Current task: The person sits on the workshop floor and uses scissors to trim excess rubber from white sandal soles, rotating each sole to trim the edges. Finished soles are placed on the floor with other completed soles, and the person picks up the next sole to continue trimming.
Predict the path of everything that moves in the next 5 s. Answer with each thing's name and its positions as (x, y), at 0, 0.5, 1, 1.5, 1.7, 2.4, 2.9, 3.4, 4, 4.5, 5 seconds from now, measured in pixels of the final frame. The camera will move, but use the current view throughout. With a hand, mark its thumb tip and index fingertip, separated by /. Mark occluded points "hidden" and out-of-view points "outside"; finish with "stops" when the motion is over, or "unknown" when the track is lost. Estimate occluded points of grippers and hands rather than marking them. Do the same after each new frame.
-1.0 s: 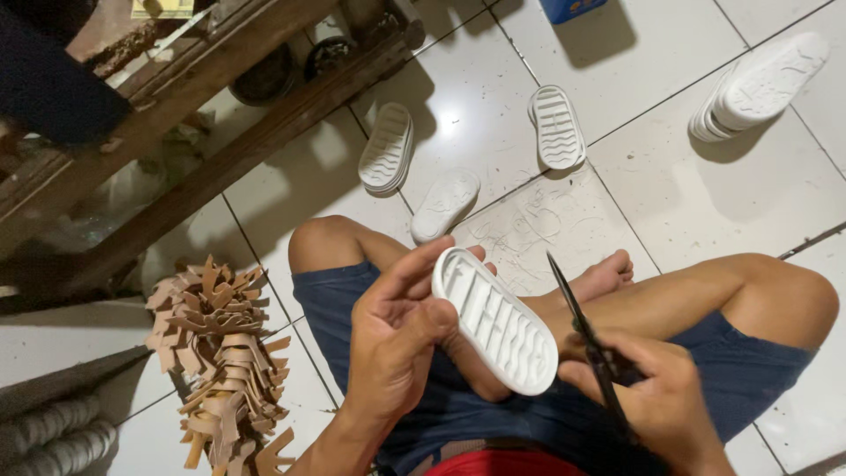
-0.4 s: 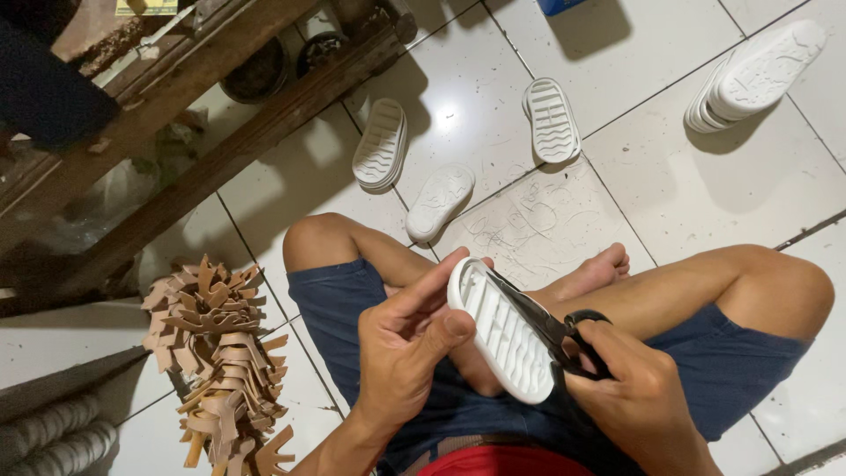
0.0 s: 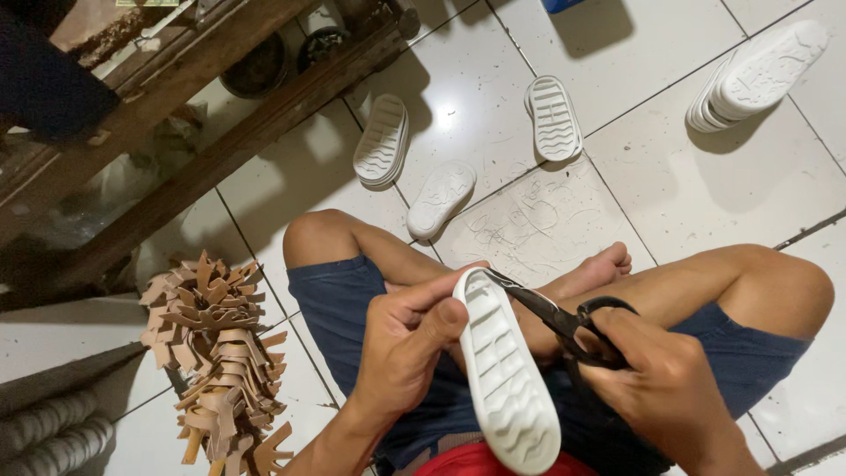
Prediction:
black scissors: (562, 323) (567, 321) (578, 301) (576, 350) (571, 345) (580, 312) (580, 310) (574, 216) (557, 268) (573, 334) (546, 321)
white ribbed sandal sole: (506, 370) (412, 383) (467, 346) (438, 339) (445, 306) (477, 308) (501, 305) (530, 116) stops
white ribbed sandal sole: (379, 136) (379, 136) (379, 136) (379, 136) (379, 136) (379, 136) (379, 136) (382, 128) (498, 252) (455, 269) (494, 318)
left hand: (457, 307)/(482, 271) (473, 300)/(507, 341) (521, 373)/(517, 310) (507, 368)/(472, 264) (496, 377)/(486, 292) (506, 352)/(520, 309) (462, 267)/(468, 252) (435, 137)/(406, 99) (475, 232)/(461, 183) (400, 250)/(414, 195) (461, 295)/(455, 235)
right hand: (583, 353)/(594, 336) (572, 355)/(579, 337) (554, 348)/(550, 334) (559, 392)/(597, 368) (559, 386)/(598, 371) (546, 359)/(539, 328) (551, 347)/(544, 349) (549, 218)/(540, 231) (528, 286)/(519, 290) (555, 384)/(579, 328) (547, 359)/(566, 329)

